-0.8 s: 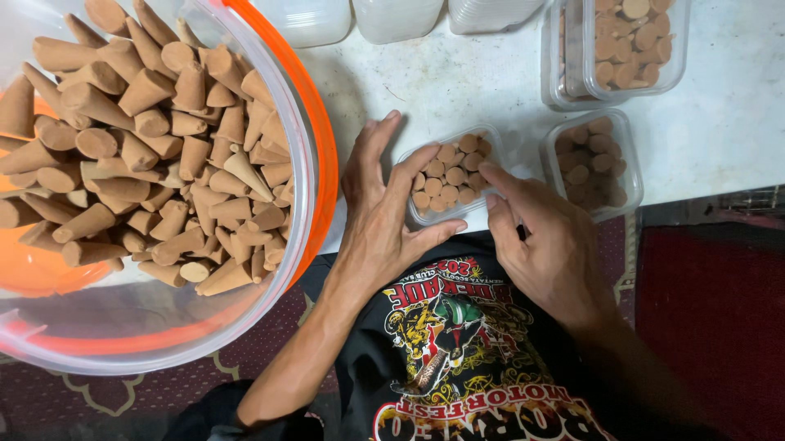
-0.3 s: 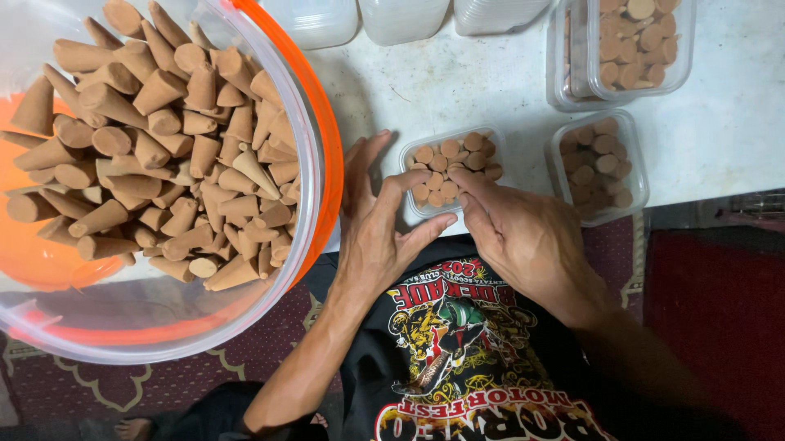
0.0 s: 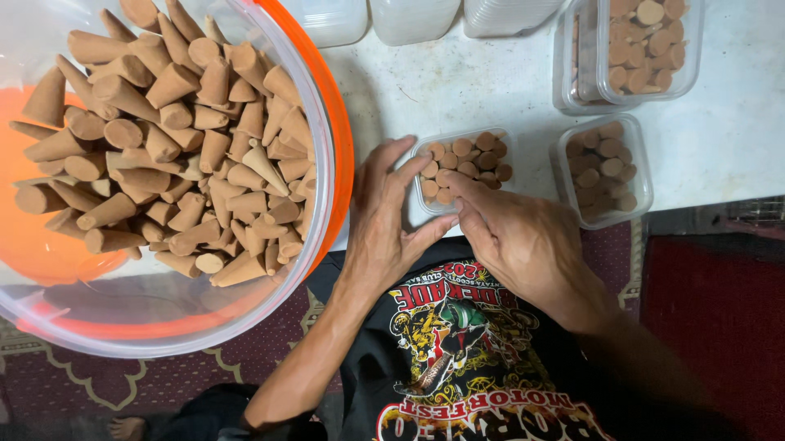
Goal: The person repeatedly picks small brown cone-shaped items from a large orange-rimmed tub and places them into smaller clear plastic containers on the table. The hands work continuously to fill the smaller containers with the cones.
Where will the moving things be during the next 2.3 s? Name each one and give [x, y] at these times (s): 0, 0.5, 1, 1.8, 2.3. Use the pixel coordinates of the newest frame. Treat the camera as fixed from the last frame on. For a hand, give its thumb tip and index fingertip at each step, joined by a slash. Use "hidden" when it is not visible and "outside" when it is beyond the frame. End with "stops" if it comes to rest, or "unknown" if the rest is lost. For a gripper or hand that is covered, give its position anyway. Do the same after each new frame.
small clear plastic container of cones: [464, 168] [451, 178] [451, 178] [451, 178] hidden
light brown cone: hidden hidden hidden [156, 215] [485, 195]
left hand: [456, 214]/[427, 158] [392, 394]/[424, 295] [56, 229]/[76, 237] [105, 220]/[92, 253] [452, 367]/[489, 322]
right hand: [472, 208]/[444, 174] [465, 184]/[453, 173] [130, 201]/[112, 185] [187, 217]/[198, 215] [483, 175]/[471, 131]

